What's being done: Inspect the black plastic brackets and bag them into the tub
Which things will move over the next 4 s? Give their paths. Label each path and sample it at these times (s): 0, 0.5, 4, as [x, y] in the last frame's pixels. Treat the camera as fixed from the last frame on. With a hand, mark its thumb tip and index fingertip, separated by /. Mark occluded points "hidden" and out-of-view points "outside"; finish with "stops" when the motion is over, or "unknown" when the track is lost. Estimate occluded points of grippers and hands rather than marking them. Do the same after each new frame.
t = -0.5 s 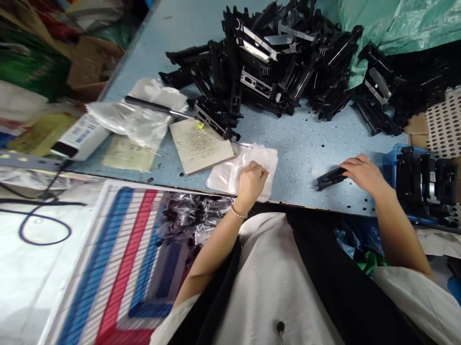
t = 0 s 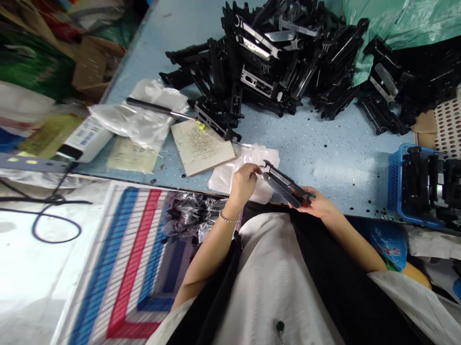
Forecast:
left hand: [257, 175]/[260, 172] [263, 175]/[254, 170] [271, 153]/[292, 163]

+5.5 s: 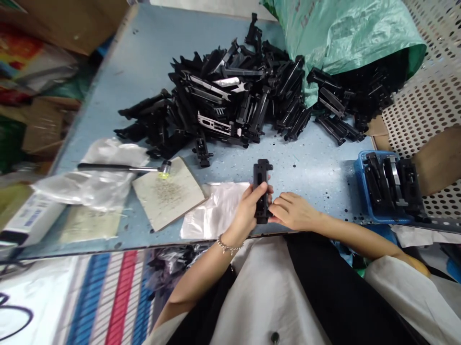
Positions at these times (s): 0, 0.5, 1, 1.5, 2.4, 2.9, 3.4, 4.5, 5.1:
black plastic bracket: [262, 192] [263, 191] [291, 203] [326, 219] stops
black plastic bracket: hidden hidden [307, 119] [282, 174] [267, 192] [306, 209] stops
black plastic bracket: hidden hidden hidden hidden hidden [283, 139] [277, 191] [276, 200] [280, 201]
black plastic bracket: hidden hidden hidden hidden hidden hidden hidden [318, 145] [278, 190]
left hand: [267, 185]/[270, 181] [268, 183]/[268, 183] [286, 193]/[281, 180] [278, 169]/[278, 164] [263, 179]/[259, 170] [266, 175]/[258, 161] [282, 185]/[270, 163] [275, 182]/[270, 169] [284, 182]/[274, 167]
right hand: [266, 219]/[272, 217] [268, 218]/[275, 219] [295, 124]/[294, 127] [285, 179]/[287, 173] [277, 164]/[280, 168] [284, 156]/[285, 152] [284, 164]/[284, 170] [318, 152]/[317, 153] [287, 170]/[286, 180]

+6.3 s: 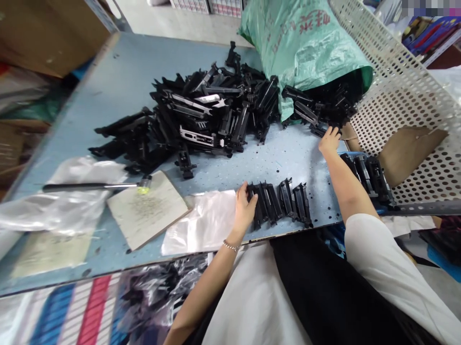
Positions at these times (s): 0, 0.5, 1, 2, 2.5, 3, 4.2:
black plastic bracket: [323, 130] [271, 161] [265, 191] [244, 219] [241, 200] [234, 201] [220, 229]
small clear plastic bag: hidden hidden hidden hidden [217, 217] [216, 217] [205, 219]
left hand: [254, 194]/[247, 182] [260, 185]/[254, 173] [267, 188]/[266, 181] [230, 224]/[229, 225] [215, 222]/[216, 223] [223, 219]/[213, 216] [198, 226]/[203, 208]
right hand: [326, 140]/[331, 132] [278, 174]/[282, 175] [269, 166]/[271, 181] [258, 234]/[254, 219] [243, 220]/[246, 217] [242, 217]/[241, 219] [237, 225]/[234, 245]

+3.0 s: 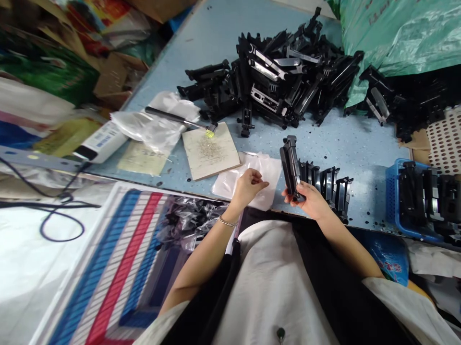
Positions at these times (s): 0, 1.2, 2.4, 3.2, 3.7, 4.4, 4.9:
black plastic bracket: [316, 178] [316, 178] [316, 178] [316, 178] [316, 178] [308, 181] [289, 186]
black plastic bracket: [305, 173] [305, 173] [300, 181] [286, 188] [273, 184] hidden hidden
black plastic bracket: [291, 169] [270, 190] hidden hidden hidden hidden hidden
left hand: [268, 183]/[259, 178] [247, 181]/[254, 167] [215, 217]/[217, 218] [256, 178]/[262, 174] [276, 211]/[290, 192] [264, 186]/[265, 186] [262, 181]/[255, 180]
right hand: [296, 185]/[289, 188] [285, 192]/[278, 208] [299, 189]/[305, 183] [290, 197]/[286, 194] [275, 196]/[275, 192] [312, 191]/[318, 185] [296, 196]/[291, 197]

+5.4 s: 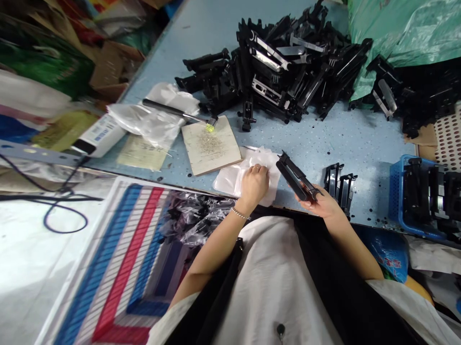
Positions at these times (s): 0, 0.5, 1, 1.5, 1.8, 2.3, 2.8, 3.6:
black plastic bracket: [332, 180] [332, 180] [332, 180] [332, 180] [332, 180] [319, 187] [298, 170] [272, 189]
black plastic bracket: [297, 178] [292, 178] [282, 184] [273, 178] [248, 222] hidden hidden hidden
small clear plastic bag: [264, 172] [263, 174] [261, 174] [268, 173] [241, 210] hidden hidden hidden
left hand: [267, 175]/[266, 175] [264, 173]/[259, 176] [254, 173]/[256, 172] [279, 206]/[292, 189] [244, 232]/[254, 216] [268, 178]/[268, 181] [257, 180]/[266, 174] [263, 206]/[276, 188]
right hand: [301, 192]/[298, 190] [296, 190]/[290, 190] [288, 194]/[283, 193] [277, 192]/[279, 193] [298, 196]/[291, 190] [329, 179]/[315, 170] [301, 185]/[300, 190] [278, 196]/[279, 204]

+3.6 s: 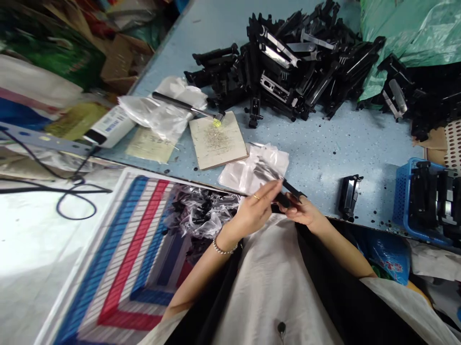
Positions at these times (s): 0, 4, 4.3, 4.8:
black plastic bracket: [350, 197] hidden hidden [343, 183]
black plastic bracket: [279, 185] hidden hidden [69, 200]
small clear plastic bag: [267, 173] hidden hidden [100, 185]
left hand: [267, 202]/[282, 185] [104, 140]/[111, 140] unknown

